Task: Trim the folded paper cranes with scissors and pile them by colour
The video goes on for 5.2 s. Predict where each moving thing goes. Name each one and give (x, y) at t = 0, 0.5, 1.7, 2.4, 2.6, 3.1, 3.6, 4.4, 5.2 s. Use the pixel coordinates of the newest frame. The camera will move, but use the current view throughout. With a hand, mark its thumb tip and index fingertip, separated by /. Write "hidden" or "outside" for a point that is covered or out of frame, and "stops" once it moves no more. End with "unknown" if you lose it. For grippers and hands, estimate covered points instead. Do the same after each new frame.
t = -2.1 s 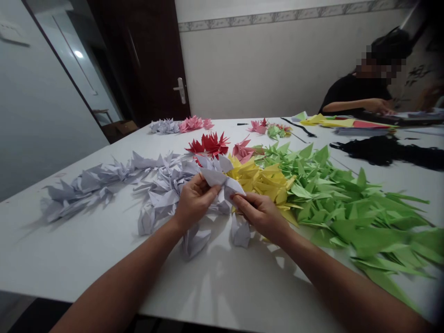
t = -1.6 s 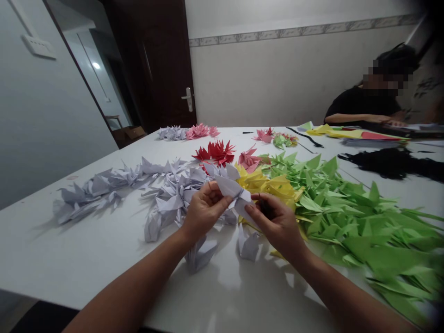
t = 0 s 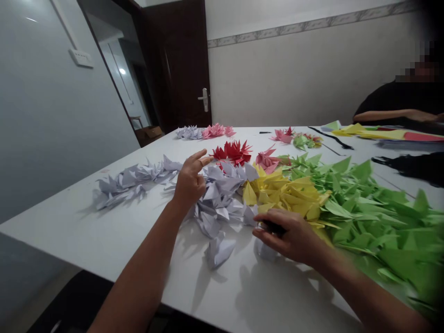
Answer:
small black thread scissors: (272, 228) (270, 229) (270, 228) (275, 217) (275, 217) (269, 213) (270, 217) (272, 215) (274, 213)
white paper crane: hidden (152, 176) (155, 158) (254, 188) (255, 190) (256, 196) (260, 201) (250, 192) (223, 188)
left hand: (197, 176)/(211, 158) (159, 177)/(163, 171) (156, 163)/(156, 158) (245, 197)/(256, 185) (245, 199)/(259, 183) (250, 206)/(270, 192) (255, 213)/(277, 202) (252, 195)/(247, 181) (216, 181)/(221, 171)
right hand: (255, 231)/(253, 227) (254, 226)/(251, 226) (255, 224)/(252, 225) (262, 216)/(258, 207) (263, 216)/(256, 203) (261, 214)/(258, 196) (261, 214)/(254, 207) (261, 215)/(257, 203) (267, 211)/(261, 204)

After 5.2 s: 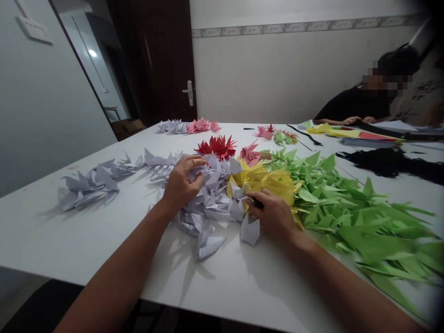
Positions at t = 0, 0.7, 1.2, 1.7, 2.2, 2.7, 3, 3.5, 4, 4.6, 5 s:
small black thread scissors: (256, 203) (254, 215) (255, 216) (247, 203) (252, 208) (253, 216) (254, 211) (256, 203) (254, 204) (258, 208) (249, 222)
white paper crane: (198, 172) (230, 189) (229, 179) (241, 188) (244, 195) (246, 198) (245, 197) (230, 175) (236, 183) (219, 173) hidden
left hand: (201, 174)/(206, 164) (232, 192)/(231, 185) (224, 184)/(229, 182) (233, 194)/(238, 193) (234, 199)/(240, 200) (235, 200)/(241, 204) (234, 198)/(239, 200) (235, 182)/(227, 182) (238, 186)/(232, 185) (214, 181)/(215, 170) (190, 166)/(193, 162)
right hand: (250, 201)/(244, 195) (250, 208)/(239, 202) (243, 231)/(236, 208) (242, 204)/(236, 210) (240, 206)/(235, 212) (240, 205)/(243, 215) (240, 206)/(239, 213) (246, 201)/(237, 193) (243, 204)/(235, 197) (242, 210)/(240, 203) (238, 219)/(233, 217)

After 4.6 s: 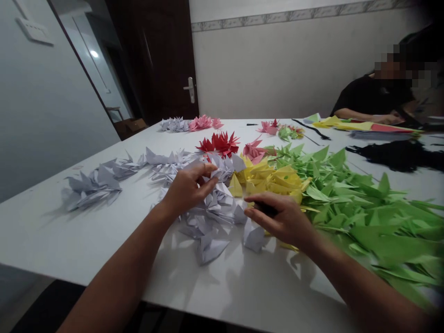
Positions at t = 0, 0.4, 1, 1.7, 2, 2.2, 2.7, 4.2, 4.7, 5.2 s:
small black thread scissors: (264, 208) (254, 222) (254, 223) (291, 194) (278, 202) (277, 204) (276, 206) (264, 229) (267, 230) (268, 229)
white paper crane: (153, 157) (153, 157) (148, 164) (245, 170) (249, 199) (249, 198) (233, 179) (249, 192) (251, 194) (229, 171)
left hand: (216, 180)/(217, 169) (190, 164)/(193, 160) (146, 173)/(147, 168) (229, 180)/(235, 178) (236, 203)/(244, 202) (237, 203)/(245, 197) (231, 194)/(231, 185) (233, 201)/(247, 198) (235, 203)/(248, 199) (231, 184)/(230, 182)
right hand: (246, 210)/(243, 202) (242, 219)/(236, 217) (239, 220)/(234, 220) (275, 191)/(273, 176) (263, 194)/(259, 185) (260, 196)/(256, 193) (273, 198)/(261, 196) (247, 201)/(252, 207) (249, 200)/(253, 206) (253, 199)/(254, 196)

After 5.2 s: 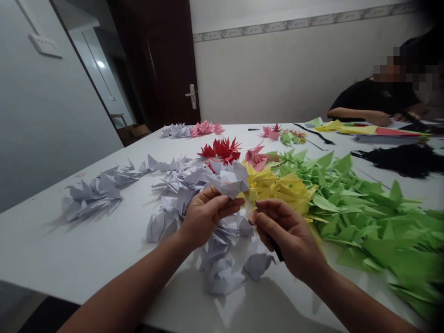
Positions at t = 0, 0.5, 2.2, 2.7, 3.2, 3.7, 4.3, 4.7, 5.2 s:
small black thread scissors: (275, 246) (259, 224) (260, 222) (261, 231) (266, 231) (266, 236) (262, 234) (263, 230) (270, 221)
white paper crane: hidden hidden hidden (144, 167) (235, 167) (244, 196) (247, 199) (247, 194) (240, 196)
right hand: (258, 213)/(259, 208) (248, 221)/(248, 214) (250, 226)/(250, 215) (247, 229)/(247, 217) (251, 231)/(250, 215) (252, 231)/(248, 217) (255, 217)/(251, 214) (254, 216)/(251, 215) (258, 220)/(255, 210)

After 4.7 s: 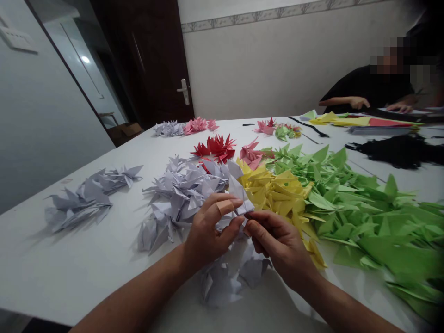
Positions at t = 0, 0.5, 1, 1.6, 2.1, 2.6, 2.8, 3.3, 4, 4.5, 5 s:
small black thread scissors: (258, 237) (265, 227) (264, 236) (266, 238) (264, 237) (265, 232) (264, 232) (261, 232) (261, 226) (256, 241) (258, 228)
white paper crane: (240, 199) (233, 201) (238, 208) (243, 212) (242, 223) (245, 225) (245, 225) (243, 224) (215, 194) (214, 200) hidden
left hand: (238, 219)/(244, 205) (221, 188)/(218, 183) (228, 195)/(233, 196) (229, 193)/(233, 187) (233, 224)/(245, 203) (235, 239)/(250, 206) (240, 240)/(252, 207) (243, 240)/(248, 203) (216, 196)/(209, 175) (156, 162)/(159, 153) (135, 176)/(141, 173)
right hand: (248, 223)/(246, 220) (252, 226)/(249, 215) (250, 236)/(245, 219) (253, 236)/(242, 218) (244, 233)/(233, 218) (243, 232)/(235, 229) (242, 232)/(236, 230) (243, 231)/(235, 225) (247, 228)/(245, 216) (244, 247)/(238, 231) (245, 229)/(242, 218)

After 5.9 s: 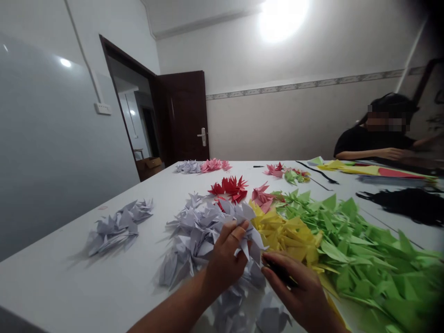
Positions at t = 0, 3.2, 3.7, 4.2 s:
small black thread scissors: (279, 273) (241, 230) (239, 229) (237, 227)
white paper crane: (248, 240) (236, 220) (231, 220) (229, 218)
smartphone: hidden outside (374, 235) (376, 238)
left hand: (244, 242)/(250, 222) (233, 220)/(229, 223) (230, 218)/(224, 223) (228, 217)/(223, 222)
right hand: (267, 267)/(264, 257) (425, 277)/outside (358, 261)/(403, 222) (361, 262)/(403, 225)

